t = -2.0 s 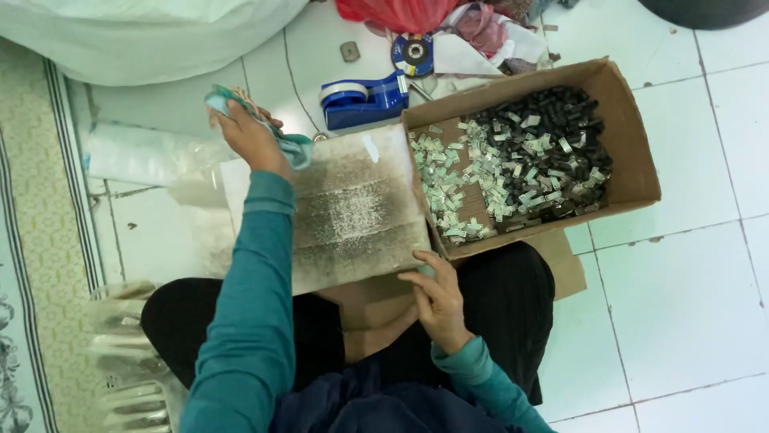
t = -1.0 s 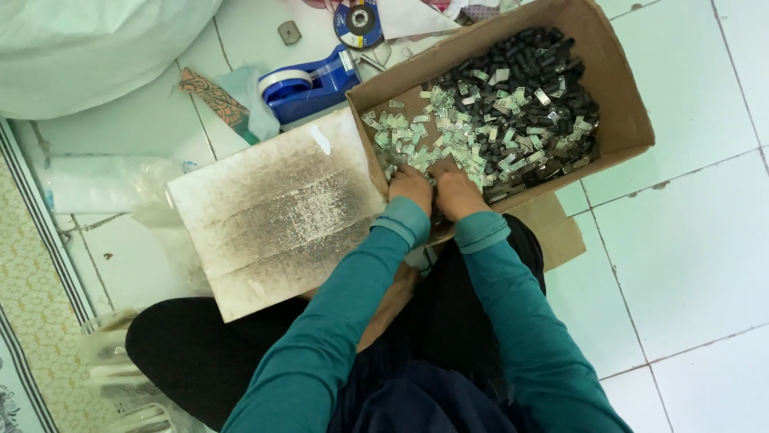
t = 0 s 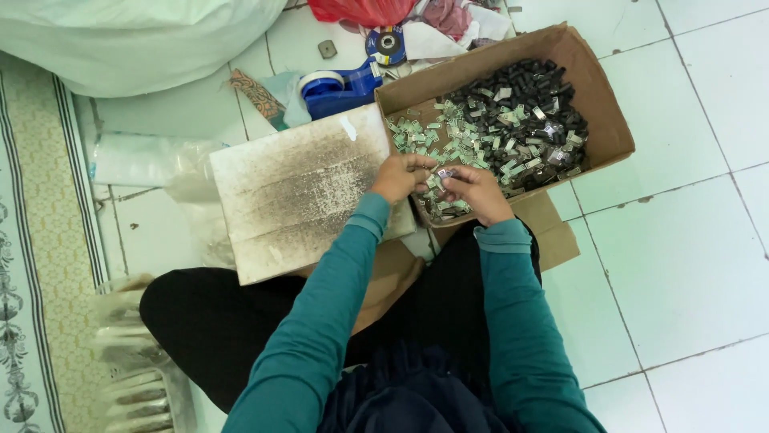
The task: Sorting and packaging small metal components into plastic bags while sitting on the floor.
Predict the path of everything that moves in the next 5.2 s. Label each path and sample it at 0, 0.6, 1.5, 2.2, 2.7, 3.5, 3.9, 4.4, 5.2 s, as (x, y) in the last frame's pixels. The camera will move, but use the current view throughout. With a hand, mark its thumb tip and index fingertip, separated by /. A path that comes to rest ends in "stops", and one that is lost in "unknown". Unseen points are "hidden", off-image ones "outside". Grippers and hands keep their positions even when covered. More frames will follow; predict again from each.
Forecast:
handful of small metal plates: (437, 178) (440, 174) (434, 175) (332, 190) (322, 196) stops
left hand: (427, 172)/(433, 162) (430, 177)/(436, 154) (421, 180)/(430, 153) (299, 196)/(308, 175) (420, 175)/(432, 161) (433, 188)/(432, 190) (428, 153)/(435, 143) (410, 145)/(416, 129) (419, 148)/(418, 132)
right hand: (443, 182)/(439, 170) (453, 173)/(444, 164) (442, 173)/(437, 160) (336, 197)/(313, 178) (447, 177)/(441, 163) (447, 184)/(445, 191) (445, 157)/(441, 146) (442, 153)/(445, 128) (442, 152)/(443, 136)

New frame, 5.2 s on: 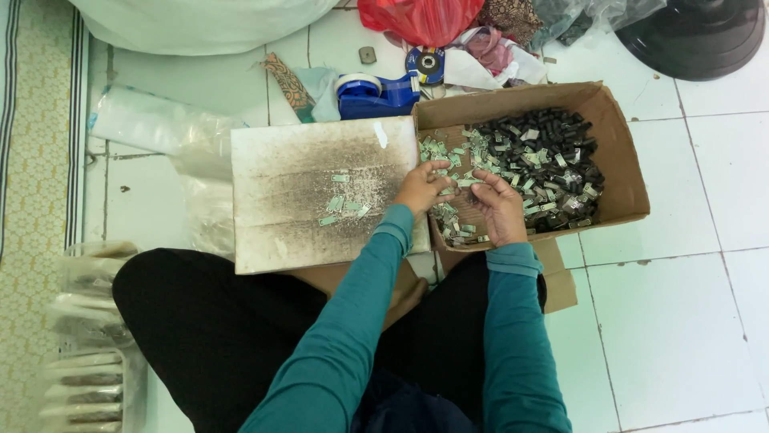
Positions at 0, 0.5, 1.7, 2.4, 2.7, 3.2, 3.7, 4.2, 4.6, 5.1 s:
handful of small metal plates: (459, 183) (458, 183) (450, 187) (367, 182) (355, 199) stops
left hand: (450, 179)/(449, 163) (448, 175)/(452, 162) (442, 181)/(448, 169) (355, 176)/(366, 156) (464, 208)/(473, 208) (454, 223)/(452, 218) (457, 224)/(456, 223) (465, 190)/(472, 176) (457, 176)/(466, 152) (469, 184)/(483, 162)
right hand: (473, 187)/(476, 172) (473, 186)/(476, 171) (463, 186)/(463, 174) (403, 179)/(397, 171) (472, 205)/(475, 196) (466, 218)/(467, 220) (467, 222)/(468, 230) (473, 199)/(477, 189) (485, 186)/(482, 169) (481, 179)/(483, 173)

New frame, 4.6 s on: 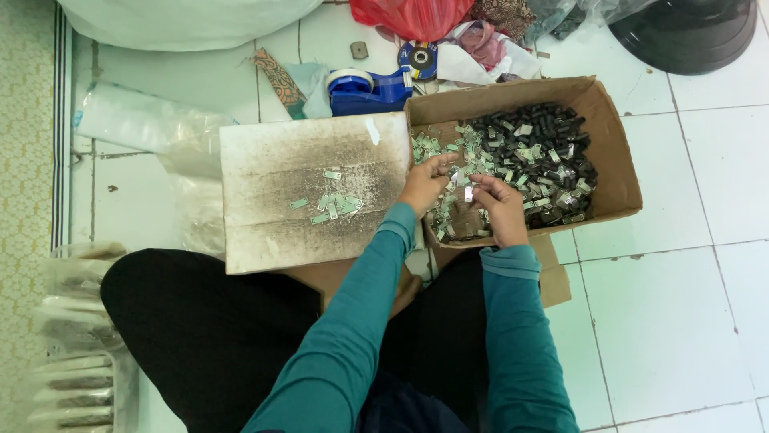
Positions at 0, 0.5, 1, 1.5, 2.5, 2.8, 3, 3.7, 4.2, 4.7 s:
handful of small metal plates: (461, 183) (464, 185) (465, 185) (464, 186) (399, 185) (334, 183) (326, 189) stops
left hand: (446, 181)/(454, 157) (458, 188)/(471, 166) (456, 173)/(465, 163) (462, 175)/(469, 168) (391, 165)/(403, 169) (317, 145)/(329, 139) (408, 175)/(419, 160) (442, 224)/(439, 214) (441, 215)/(440, 217) (444, 205)/(444, 208)
right hand: (474, 191)/(470, 174) (469, 184)/(472, 177) (477, 178)/(476, 176) (473, 178)/(474, 174) (406, 181)/(406, 177) (381, 177)/(374, 169) (444, 175)/(439, 167) (449, 217)/(452, 211) (447, 211)/(447, 213) (451, 209)/(449, 213)

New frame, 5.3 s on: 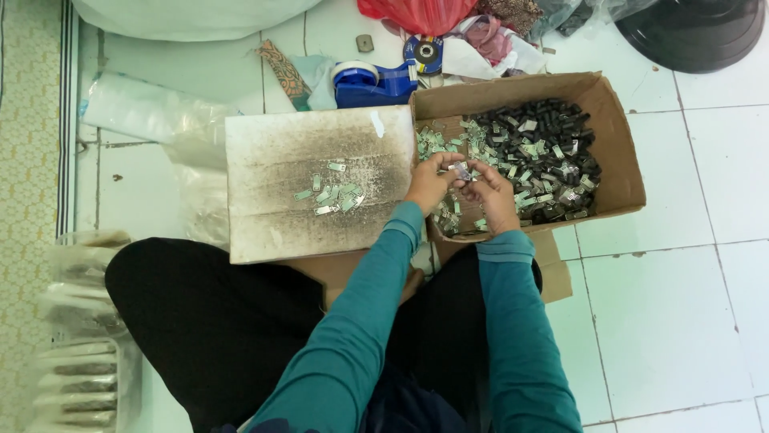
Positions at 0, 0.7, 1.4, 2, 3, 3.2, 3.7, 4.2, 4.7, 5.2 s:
handful of small metal plates: (461, 172) (460, 171) (461, 173) (384, 183) (351, 187) (351, 187) hidden hidden hidden hidden
small clear plastic bag: hidden hidden hidden hidden hidden hidden (239, 197) (239, 197) (199, 191) (92, 179)
left hand: (456, 171)/(461, 156) (457, 172)/(463, 157) (458, 171)/(461, 157) (374, 186)/(376, 174) (443, 223)/(447, 224) (422, 225)/(434, 219) (186, 206)/(189, 193) (206, 195)/(189, 190) (143, 192)/(149, 175) outside/(11, 169)
right hand: (471, 185)/(468, 162) (474, 176)/(472, 166) (475, 175)/(472, 170) (390, 183)/(385, 175) (462, 197)/(452, 194) (459, 188)/(447, 184) (264, 195)/(247, 193) (213, 213)/(211, 216) (218, 215)/(218, 216) (219, 214)/(214, 215)

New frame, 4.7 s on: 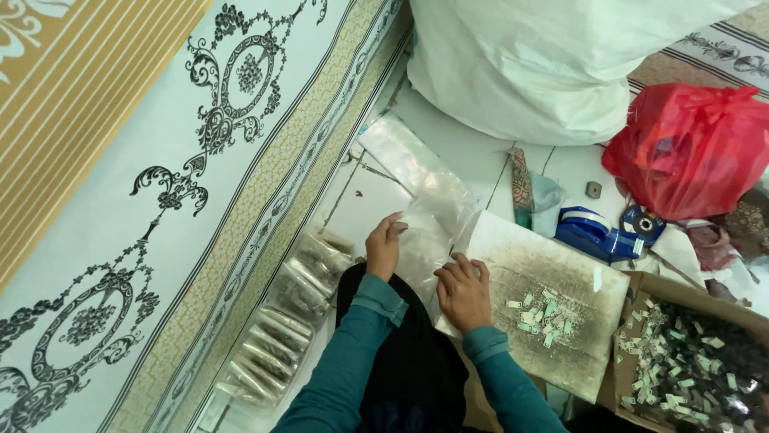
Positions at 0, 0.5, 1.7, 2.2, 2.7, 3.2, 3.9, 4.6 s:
small clear plastic bag: (421, 241) (420, 235) (526, 326) (524, 372) (508, 383) (503, 397) (503, 351) (520, 348)
left hand: (392, 226)/(400, 214) (372, 224)/(386, 208) (515, 323)/(511, 321) (558, 400)/(541, 353) (513, 385)/(522, 371) (501, 407)/(523, 384) (494, 344)/(518, 339) (522, 337)/(542, 326)
right hand: (441, 277)/(435, 275) (444, 278)/(436, 275) (569, 359)/(571, 338) (547, 382)/(542, 372) (539, 407)/(529, 404) (540, 409)/(537, 408) (529, 315)/(530, 305) (578, 351)/(583, 343)

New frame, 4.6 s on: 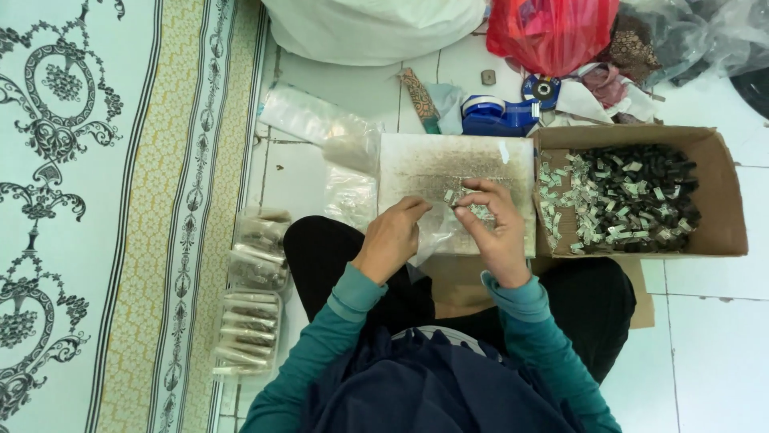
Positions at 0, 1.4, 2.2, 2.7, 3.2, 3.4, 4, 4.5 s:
small clear plastic bag: (430, 232) (427, 206) (443, 228) (418, 208) (425, 205) (424, 207) (422, 206) (422, 183)
left hand: (416, 218)/(431, 203) (411, 203)/(427, 183) (433, 225)/(445, 211) (399, 207)/(415, 186) (424, 208)/(442, 187) (434, 226)/(449, 211) (427, 221)/(438, 204) (401, 194)/(419, 165)
right hand: (457, 208)/(459, 200) (461, 188)/(459, 176) (477, 214)/(476, 212) (458, 211)/(454, 196) (462, 217)/(463, 206) (463, 220)/(461, 212) (471, 205)/(467, 197) (463, 219)/(465, 214)

